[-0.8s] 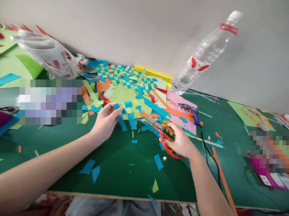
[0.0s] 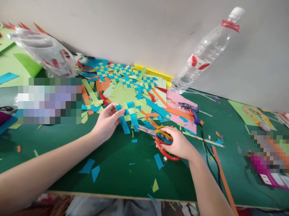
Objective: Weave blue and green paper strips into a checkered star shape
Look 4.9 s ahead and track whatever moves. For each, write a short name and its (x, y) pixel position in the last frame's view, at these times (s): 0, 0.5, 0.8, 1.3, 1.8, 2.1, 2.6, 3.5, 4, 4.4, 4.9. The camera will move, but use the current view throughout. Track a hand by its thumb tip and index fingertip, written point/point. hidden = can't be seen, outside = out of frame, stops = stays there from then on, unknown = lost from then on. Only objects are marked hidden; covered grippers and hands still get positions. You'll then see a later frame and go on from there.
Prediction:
blue and green woven paper star: (130, 113) (128, 111) (126, 110) (127, 110) (133, 114) (136, 116) (131, 112) (134, 118) (132, 117) (132, 117) (131, 115)
scissors with red and yellow handles: (156, 135) (156, 135) (156, 133) (156, 134) (154, 137) (153, 137) (157, 133) (163, 128) (163, 128) (163, 127) (165, 125)
left hand: (124, 110)/(120, 107) (123, 109)/(119, 107) (122, 108)/(119, 106) (122, 108)/(119, 106) (128, 113)/(123, 111) (130, 115)/(125, 112) (125, 110)/(122, 108) (130, 115)/(128, 113) (129, 114)/(126, 112) (129, 114)/(126, 112) (128, 112)/(124, 110)
right hand: (159, 144)/(158, 132) (161, 142)/(158, 134) (161, 142)/(159, 131) (160, 144)/(159, 131) (157, 146)/(156, 132) (157, 146)/(156, 133) (162, 141)/(161, 130) (162, 136)/(163, 125) (161, 138)/(162, 126) (162, 136)/(162, 128) (163, 134)/(164, 125)

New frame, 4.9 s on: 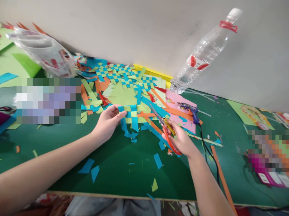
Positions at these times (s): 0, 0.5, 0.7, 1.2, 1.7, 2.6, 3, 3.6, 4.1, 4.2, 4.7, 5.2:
blue and green woven paper star: (130, 115) (133, 117) (133, 117) (132, 117) (132, 117) (132, 117) (133, 118) (135, 119) (138, 127) (138, 127) (138, 131) (135, 133)
scissors with red and yellow handles: (164, 125) (162, 127) (162, 127) (166, 123) (162, 128) (168, 121) (167, 120) stops
left hand: (127, 112)/(124, 110) (128, 114)/(126, 112) (129, 114)/(126, 112) (128, 114)/(125, 111) (128, 114)/(126, 111) (128, 114)/(125, 112) (129, 114)/(127, 113) (129, 114)/(129, 114) (133, 122)/(134, 118) (134, 122)/(135, 117) (135, 124)/(138, 118) (137, 125)/(138, 122)
right hand: (163, 133)/(163, 125) (161, 137)/(161, 126) (161, 136)/(161, 127) (166, 130)/(165, 124) (161, 138)/(161, 125) (166, 128)/(166, 123) (169, 126)/(172, 121) (169, 127)/(172, 120) (169, 126)/(171, 120) (169, 126)/(171, 120) (168, 126)/(171, 121) (173, 123)/(172, 120)

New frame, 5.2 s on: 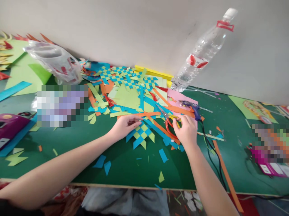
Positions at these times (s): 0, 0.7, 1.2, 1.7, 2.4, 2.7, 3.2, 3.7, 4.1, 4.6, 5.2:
left hand: (142, 123)/(143, 121) (141, 125)/(142, 123) (140, 123)/(142, 122) (140, 124)/(143, 124) (143, 127)/(146, 125) (146, 132)/(148, 130) (144, 129)/(144, 130) (139, 122)/(140, 123) (141, 123)/(141, 123) (144, 125)/(142, 126) (144, 116)/(144, 120)
right hand: (175, 120)/(175, 117) (173, 113)/(167, 109) (160, 119)/(157, 118) (159, 119)/(158, 118) (157, 121)/(154, 123) (148, 129)/(146, 131) (148, 130)/(144, 129) (155, 124)/(152, 116) (155, 125)/(153, 118) (147, 128)/(143, 125) (147, 118)/(145, 116)

